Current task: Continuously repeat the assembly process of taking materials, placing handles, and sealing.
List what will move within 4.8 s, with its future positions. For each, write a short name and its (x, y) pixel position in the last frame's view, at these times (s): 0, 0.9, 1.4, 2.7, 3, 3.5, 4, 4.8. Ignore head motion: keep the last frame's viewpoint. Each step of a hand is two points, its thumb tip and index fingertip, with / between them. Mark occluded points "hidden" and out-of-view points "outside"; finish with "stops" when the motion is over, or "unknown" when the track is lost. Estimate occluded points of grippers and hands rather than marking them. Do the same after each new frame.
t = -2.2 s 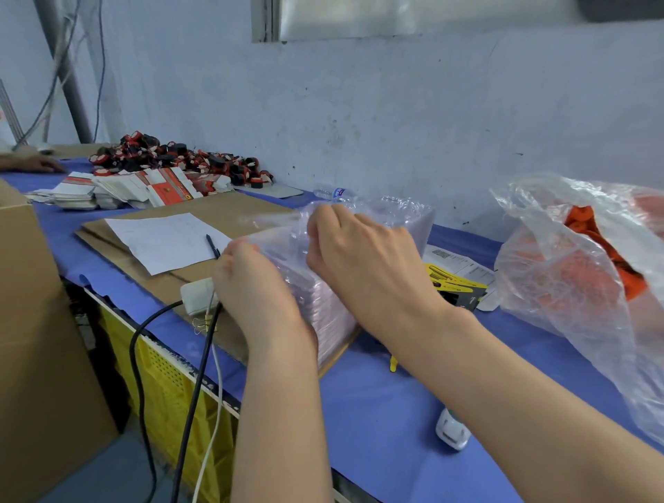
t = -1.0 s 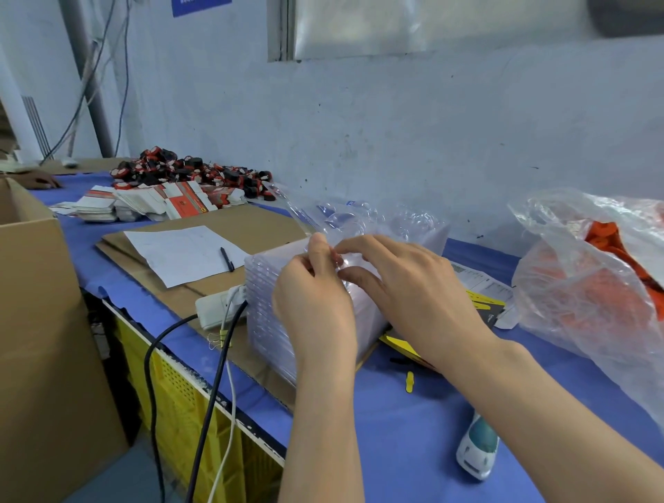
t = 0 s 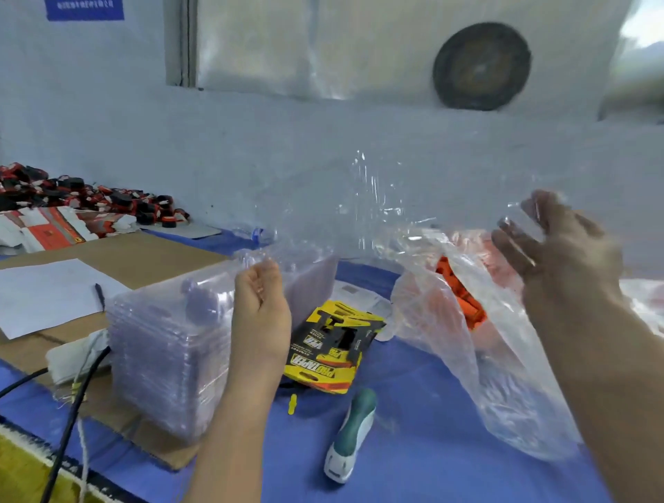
clear plastic clamshell pack: (384, 213) (554, 489) (557, 502) (603, 360) outside outside outside outside
black and yellow insert card: (330, 345) (330, 345) (330, 345) (330, 345) (330, 345) (328, 340) (346, 341) (349, 343)
left hand: (269, 258)/(277, 265) (409, 395)/(399, 372) (409, 405)/(408, 382) (356, 264)/(372, 270) (337, 334)/(335, 346) (323, 390)/(332, 355) (335, 349)/(329, 355) (355, 371)/(337, 374)
right hand: (538, 194)/(533, 198) outside outside (569, 239)/(545, 260) (464, 413)/(455, 426) (477, 422)/(460, 398) outside outside

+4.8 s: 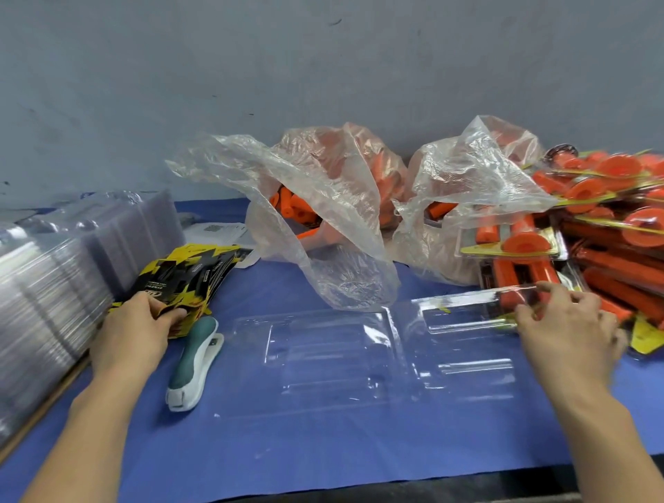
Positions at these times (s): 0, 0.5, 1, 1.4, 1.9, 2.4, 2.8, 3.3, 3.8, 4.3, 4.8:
clear plastic clamshell pack: (394, 358) (407, 354) stops
black and yellow insert card: (187, 283) (187, 282) (172, 280) (181, 296) (137, 280) (66, 255) (188, 249) (277, 277) (332, 278) (303, 312) (303, 350)
bunch of black and yellow cards: (189, 288) (189, 288) (189, 288) (187, 303) (177, 289) (137, 294) (163, 296) stops
left hand: (184, 308)/(162, 318) (206, 297)/(178, 321) (202, 294)/(169, 314) (159, 255)/(161, 267) unknown
right hand: (522, 311)/(543, 293) (330, 283)/(322, 260) (215, 294)/(207, 290) (203, 301)/(198, 291) (238, 281)/(238, 266) (210, 263)/(198, 265) (287, 226)/(280, 226) (352, 267)/(341, 263) (411, 294)/(406, 285) (378, 297)/(376, 318) (394, 300)/(388, 293)

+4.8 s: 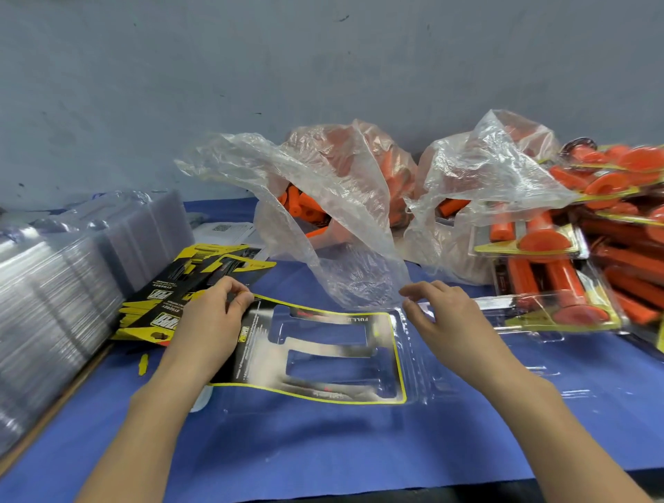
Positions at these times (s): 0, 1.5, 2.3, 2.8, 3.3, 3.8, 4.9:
black and yellow insert card: (313, 351) (321, 362) (320, 356) (319, 353) (319, 354) (333, 355) (325, 353)
left hand: (246, 289)/(248, 296) (219, 307)/(238, 300) (241, 320)/(263, 315) (231, 312)/(254, 305) (245, 315)/(261, 320) (314, 338)/(313, 346) (405, 426)/(402, 398)
right hand: (406, 299)/(400, 293) (368, 331)/(360, 311) (347, 347)/(348, 319) (346, 346)/(349, 319) (347, 334)/(347, 310) (410, 312)/(395, 301) (411, 309)/(399, 314)

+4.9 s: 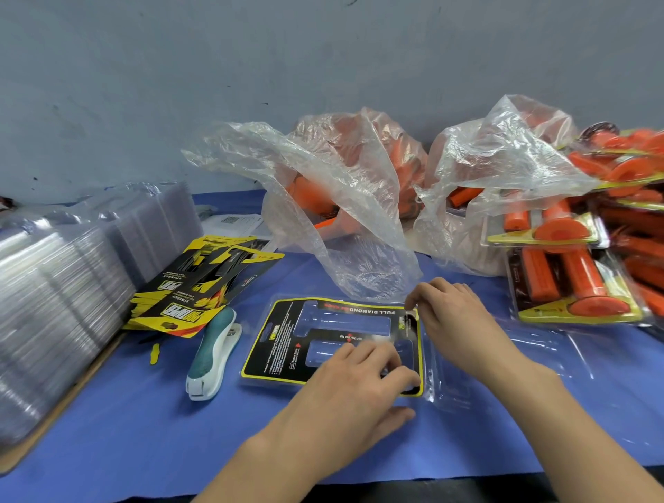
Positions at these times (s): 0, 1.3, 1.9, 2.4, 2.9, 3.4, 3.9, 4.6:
orange handlebar grip: hidden hidden hidden hidden (322, 227) (361, 238) (362, 270) (355, 261)
left hand: (415, 417)/(412, 389) (287, 308)/(287, 318) (324, 226)/(329, 222) unknown
right hand: (421, 300)/(409, 306) (393, 293)/(383, 283) (418, 257)/(409, 254) (416, 236)/(405, 237) (429, 233)/(417, 235) (356, 265)/(359, 222) (357, 294)/(349, 263) (367, 281)/(376, 253)

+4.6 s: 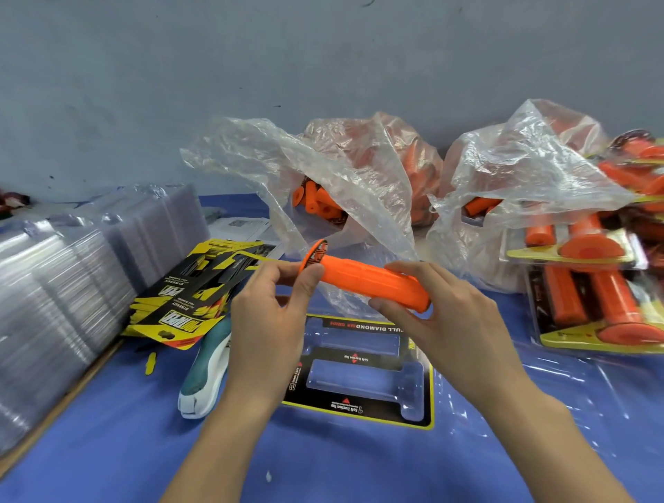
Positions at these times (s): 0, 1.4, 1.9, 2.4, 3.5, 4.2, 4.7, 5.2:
orange handlebar grip: (363, 278) (353, 289) (346, 299) (343, 306) (374, 285) (370, 298) (360, 286) (356, 303)
left hand: (319, 265)/(313, 276) (303, 274)/(307, 276) (302, 278)/(310, 285) (299, 282)/(307, 296) (322, 290)/(327, 259) (327, 300)/(331, 291) (310, 278)/(310, 278) (310, 284)/(302, 296)
right hand: (375, 301)/(386, 269) (368, 314)/(373, 278) (356, 319)/(360, 288) (354, 325)/(353, 295) (391, 275)/(406, 293) (368, 306)/(375, 282) (382, 308)/(382, 275) (378, 322)/(376, 297)

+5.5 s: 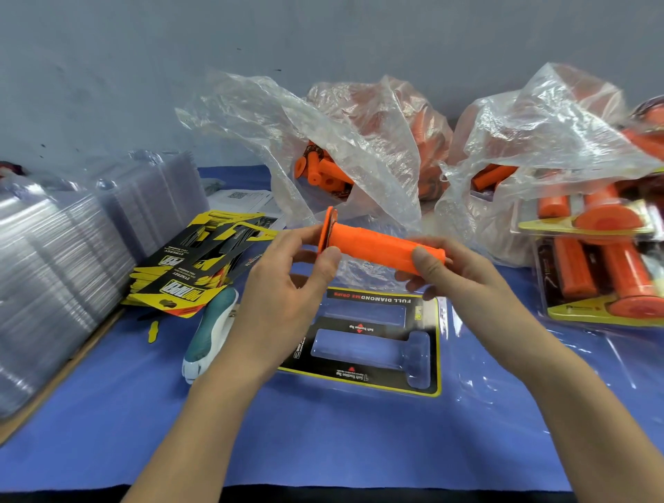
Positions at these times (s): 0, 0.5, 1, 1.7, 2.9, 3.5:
orange handlebar grip: (379, 248) (371, 248) (381, 254) (351, 282) (357, 308) (357, 311)
left hand: (335, 246)/(335, 228) (329, 247)/(331, 231) (346, 257)/(358, 241) (310, 263)/(305, 278) (318, 283)/(315, 309) (318, 286)/(311, 303)
right hand: (419, 250)/(400, 248) (407, 251)/(394, 264) (393, 284)/(389, 266) (418, 280)/(409, 263) (417, 291)/(415, 279) (416, 290)/(413, 273)

